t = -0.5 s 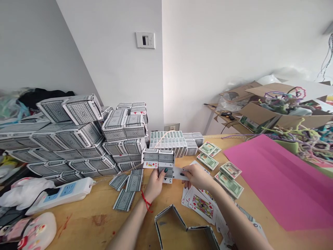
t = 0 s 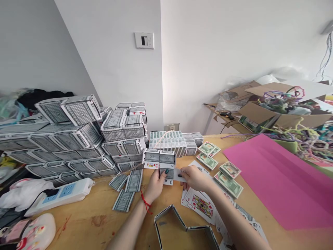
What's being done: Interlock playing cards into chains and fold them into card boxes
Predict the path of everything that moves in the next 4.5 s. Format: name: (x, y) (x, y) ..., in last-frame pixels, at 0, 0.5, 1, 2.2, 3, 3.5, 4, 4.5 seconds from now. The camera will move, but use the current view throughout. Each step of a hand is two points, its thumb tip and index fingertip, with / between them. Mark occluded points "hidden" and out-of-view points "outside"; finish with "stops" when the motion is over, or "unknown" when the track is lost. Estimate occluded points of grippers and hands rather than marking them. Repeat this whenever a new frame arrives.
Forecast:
left hand: (167, 171)/(169, 165) (169, 173)/(170, 167) (170, 173)/(171, 167) (166, 171)/(168, 164) (169, 173)/(171, 168) (172, 174)/(170, 169) (170, 172)/(171, 170) (172, 176)/(169, 174)
right hand: (182, 175)/(183, 182) (179, 178)/(176, 183) (177, 180)/(174, 181) (180, 177)/(177, 180) (171, 181)/(176, 186) (172, 181)/(173, 185) (167, 178)/(170, 189) (168, 179)/(170, 193)

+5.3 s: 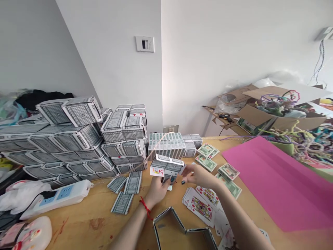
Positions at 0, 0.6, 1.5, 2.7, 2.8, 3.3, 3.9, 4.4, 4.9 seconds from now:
L-shaped panel of interlocked cards: (168, 169) (173, 164) (172, 169) (176, 175) (175, 176) (174, 178) (175, 175) (172, 176) (168, 164)
left hand: (173, 179)/(174, 174) (165, 171)/(162, 162) (164, 172)/(164, 167) (160, 168)/(162, 162) (163, 170)/(163, 165) (163, 172)/(164, 168) (164, 171)/(163, 164) (166, 173)/(166, 168) (161, 168)/(161, 163)
right hand: (181, 182)/(178, 174) (183, 166)/(183, 163) (176, 169)/(177, 169) (182, 166)/(181, 169) (181, 166)/(180, 169) (179, 167)/(179, 170) (178, 173)/(176, 172) (174, 173)/(172, 170) (181, 171)/(178, 164)

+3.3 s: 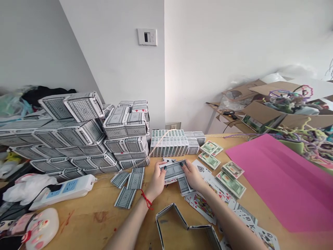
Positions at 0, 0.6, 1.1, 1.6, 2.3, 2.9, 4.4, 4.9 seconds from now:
L-shaped panel of interlocked cards: (176, 174) (177, 172) (175, 172) (170, 160) (173, 167) (172, 176) (179, 160) (194, 170)
left hand: (165, 168)/(166, 165) (166, 167)/(165, 161) (168, 170)/(168, 165) (163, 165)/(164, 160) (162, 166)/(167, 157) (170, 170)/(170, 169) (159, 167)/(165, 162) (170, 216)/(180, 206)
right hand: (182, 164)/(181, 167) (180, 170)/(179, 169) (177, 170)/(175, 167) (183, 168)/(180, 161) (183, 166)/(185, 163) (180, 168)/(184, 169) (191, 160)/(192, 157) (204, 173)/(205, 170)

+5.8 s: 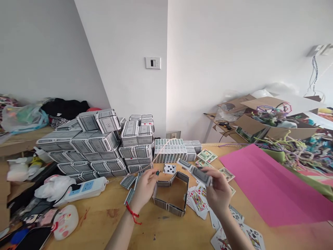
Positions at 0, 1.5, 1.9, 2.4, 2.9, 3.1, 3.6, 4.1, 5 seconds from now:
L-shaped panel of interlocked cards: (196, 172) (176, 180) (178, 178) (179, 182) (179, 184) (179, 184) (188, 179) (186, 176) (177, 184)
left hand: (157, 176)/(161, 173) (166, 182)/(166, 184) (170, 188)/(162, 167) (172, 202)/(171, 178) (174, 204)/(174, 181) (176, 205)/(175, 179) (166, 209)/(172, 181) (172, 202)/(170, 172) (165, 189)/(165, 177)
right hand: (204, 179)/(205, 176) (184, 179)/(183, 175) (187, 175)/(188, 166) (184, 177)/(182, 172) (182, 180)/(181, 176) (183, 179)/(181, 176) (194, 172)/(190, 165) (194, 171)/(191, 163) (188, 184)/(184, 170)

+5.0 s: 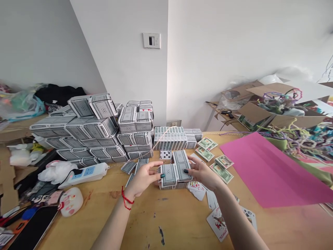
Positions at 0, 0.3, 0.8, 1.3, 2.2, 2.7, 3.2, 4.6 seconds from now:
L-shaped panel of interlocked cards: (176, 169) (175, 170) (174, 169) (174, 169) (174, 170) (174, 171) (175, 172) (169, 174)
left hand: (164, 175)/(164, 163) (164, 177)/(164, 161) (160, 175)/(161, 164) (160, 174)/(162, 164) (160, 176)/(162, 165) (160, 178)/(162, 168) (161, 179)/(164, 169) (156, 195)/(164, 182)
right hand: (187, 170)/(183, 156) (186, 169)/(183, 156) (184, 173)/(182, 163) (184, 171)/(182, 162) (183, 173)/(183, 164) (184, 175)/(182, 168) (185, 178)/(183, 170) (182, 186)/(178, 166)

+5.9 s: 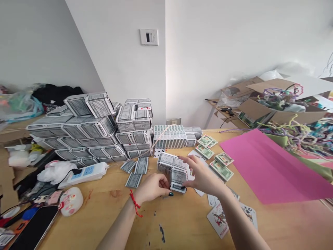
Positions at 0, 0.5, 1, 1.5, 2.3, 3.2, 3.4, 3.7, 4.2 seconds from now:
left hand: (171, 194)/(168, 187) (173, 190)/(172, 173) (173, 185)/(173, 173) (174, 183)/(174, 171) (176, 181)/(176, 169) (173, 186)/(174, 172) (173, 188)/(174, 173) (175, 190)/(174, 173) (177, 187)/(174, 172)
right hand: (185, 185)/(180, 159) (182, 188)/(173, 171) (189, 190)/(176, 168) (189, 186)/(177, 168) (188, 184)/(177, 168) (189, 183)/(176, 173) stops

